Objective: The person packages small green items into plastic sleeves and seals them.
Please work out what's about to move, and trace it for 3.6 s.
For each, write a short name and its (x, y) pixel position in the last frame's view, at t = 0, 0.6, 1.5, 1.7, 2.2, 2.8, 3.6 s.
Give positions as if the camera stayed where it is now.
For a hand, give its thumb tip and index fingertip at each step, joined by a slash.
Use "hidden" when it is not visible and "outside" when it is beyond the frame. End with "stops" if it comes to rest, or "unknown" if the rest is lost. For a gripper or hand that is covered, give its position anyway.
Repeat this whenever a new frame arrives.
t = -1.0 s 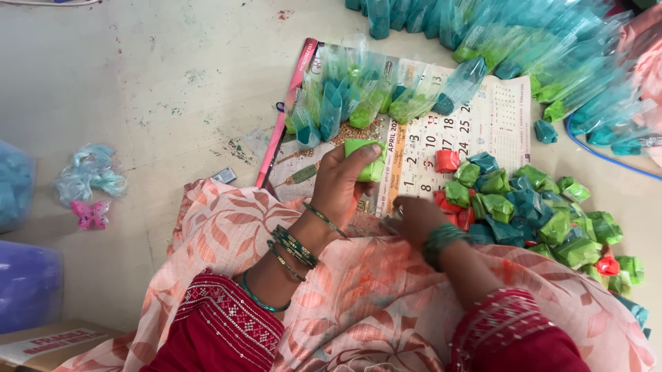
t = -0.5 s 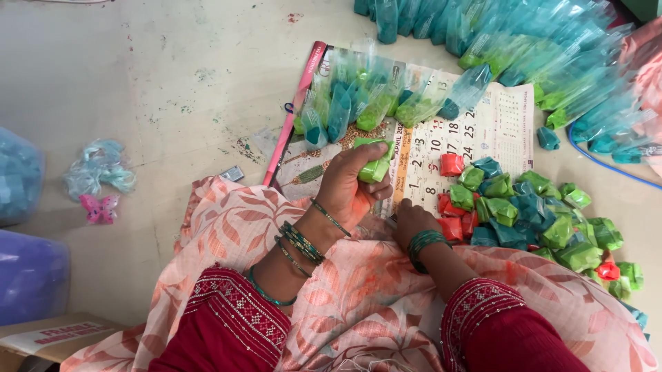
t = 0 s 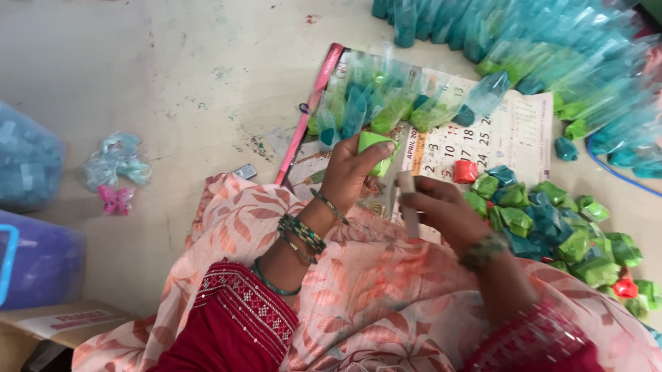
small green wrapped packet: (378, 152) (392, 159) (393, 160) (396, 163) (397, 156) (362, 157) (547, 225)
metal stapler: (408, 202) (411, 197) (420, 196) (425, 196) (423, 190) (395, 215) (409, 230)
left hand: (385, 145)/(390, 147) (404, 161)/(406, 158) (403, 177)/(407, 170) (408, 187)/(412, 171) (408, 165)/(409, 164) (353, 136)/(363, 142) (390, 156)/(396, 153)
right hand: (407, 197)/(398, 186) (409, 210)/(400, 188) (406, 207)/(400, 186) (409, 204)/(405, 185) (409, 196)/(408, 179) (397, 214)/(412, 204) (557, 221)/(571, 222)

